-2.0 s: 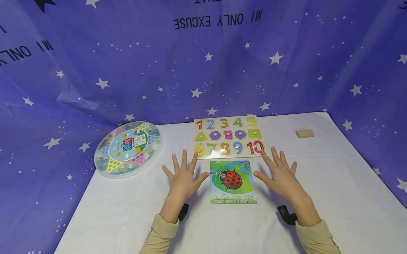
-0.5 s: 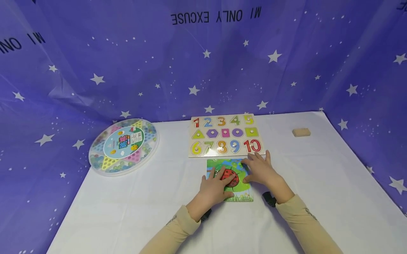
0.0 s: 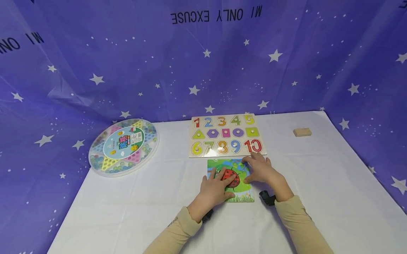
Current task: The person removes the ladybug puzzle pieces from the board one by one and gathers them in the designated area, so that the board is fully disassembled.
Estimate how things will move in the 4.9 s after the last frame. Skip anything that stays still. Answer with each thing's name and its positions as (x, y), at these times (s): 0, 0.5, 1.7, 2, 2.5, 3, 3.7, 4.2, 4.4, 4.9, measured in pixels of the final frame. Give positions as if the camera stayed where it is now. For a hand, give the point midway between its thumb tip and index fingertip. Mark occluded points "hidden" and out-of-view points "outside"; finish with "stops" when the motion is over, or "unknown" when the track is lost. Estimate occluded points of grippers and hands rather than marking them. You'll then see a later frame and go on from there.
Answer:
blue and green corner puzzle piece: (240, 166) (240, 166) (241, 166) (240, 166) (240, 165) (241, 165) (288, 157) (300, 163) stops
right hand: (243, 173) (243, 173) (242, 170) (243, 169) (243, 169) (241, 168) (290, 157) (304, 162) (304, 157) (243, 166)

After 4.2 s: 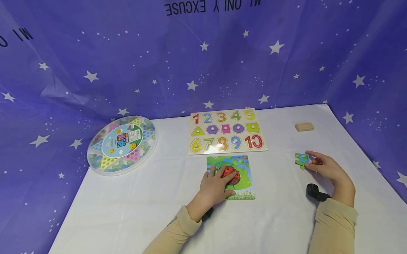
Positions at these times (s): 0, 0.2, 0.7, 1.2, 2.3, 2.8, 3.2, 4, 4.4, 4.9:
blue, green and red edge puzzle piece: (228, 162) (228, 162) (228, 162) (228, 162) (227, 162) (230, 162) (267, 156) (279, 156) stops
right hand: (306, 159) (307, 153) (243, 164) (234, 168) (231, 163) (237, 161) (273, 156) (282, 155) (240, 162) (222, 167)

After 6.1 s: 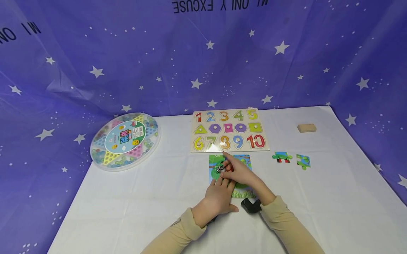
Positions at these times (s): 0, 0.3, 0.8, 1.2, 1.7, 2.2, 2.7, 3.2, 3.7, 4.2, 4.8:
green corner puzzle piece with ladybug eye: (217, 162) (217, 162) (238, 156) (260, 158) stops
right hand: (221, 163) (221, 164) (241, 156) (263, 157) (260, 156) (247, 174) (247, 176) (246, 175) (244, 173) (250, 170) (254, 170)

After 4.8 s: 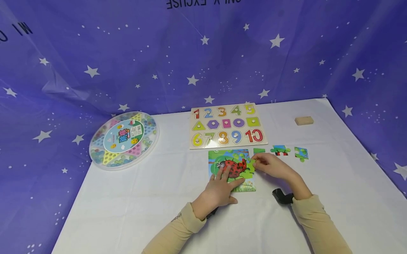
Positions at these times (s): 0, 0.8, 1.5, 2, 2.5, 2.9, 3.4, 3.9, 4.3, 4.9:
red and light green edge puzzle piece: (246, 167) (303, 171) stops
right hand: (253, 164) (309, 169) (311, 168) (311, 168) (307, 166) (258, 164) (230, 169) (230, 169) (231, 168) (233, 166)

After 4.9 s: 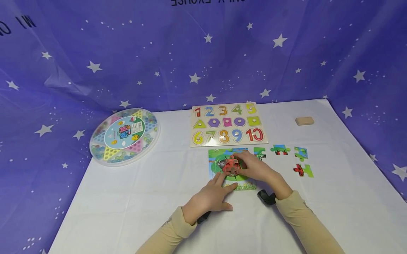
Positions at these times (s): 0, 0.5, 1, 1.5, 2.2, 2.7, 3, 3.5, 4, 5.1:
red black-spotted puzzle piece: (231, 167) (258, 161) (289, 168) (284, 166) (281, 166) stops
green edge puzzle piece with ladybug head: (216, 168) (216, 168) (216, 168) (216, 168) (216, 168) (216, 168) (216, 168) (218, 167) (218, 167) (241, 160)
right hand: (233, 164) (260, 162) (291, 169) (285, 166) (245, 164) (223, 170) (223, 170) (222, 168) (223, 166) (249, 161)

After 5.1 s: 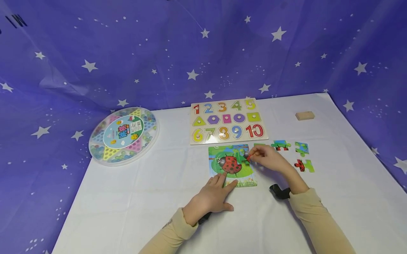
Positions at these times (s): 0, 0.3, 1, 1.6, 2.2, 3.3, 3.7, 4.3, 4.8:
green edge puzzle piece with ladybug head: (241, 157) (260, 165) (261, 166) (263, 166) (264, 166) (264, 166) (264, 166) (264, 166) hidden
green and white grass corner puzzle piece: (248, 179) (248, 179) (248, 179) (248, 179) (247, 177) (255, 176) (299, 178) (309, 182) (309, 183)
right hand: (249, 158) (268, 164) (261, 170) (243, 176) (243, 176) (252, 176) (295, 177) (306, 183) (250, 176)

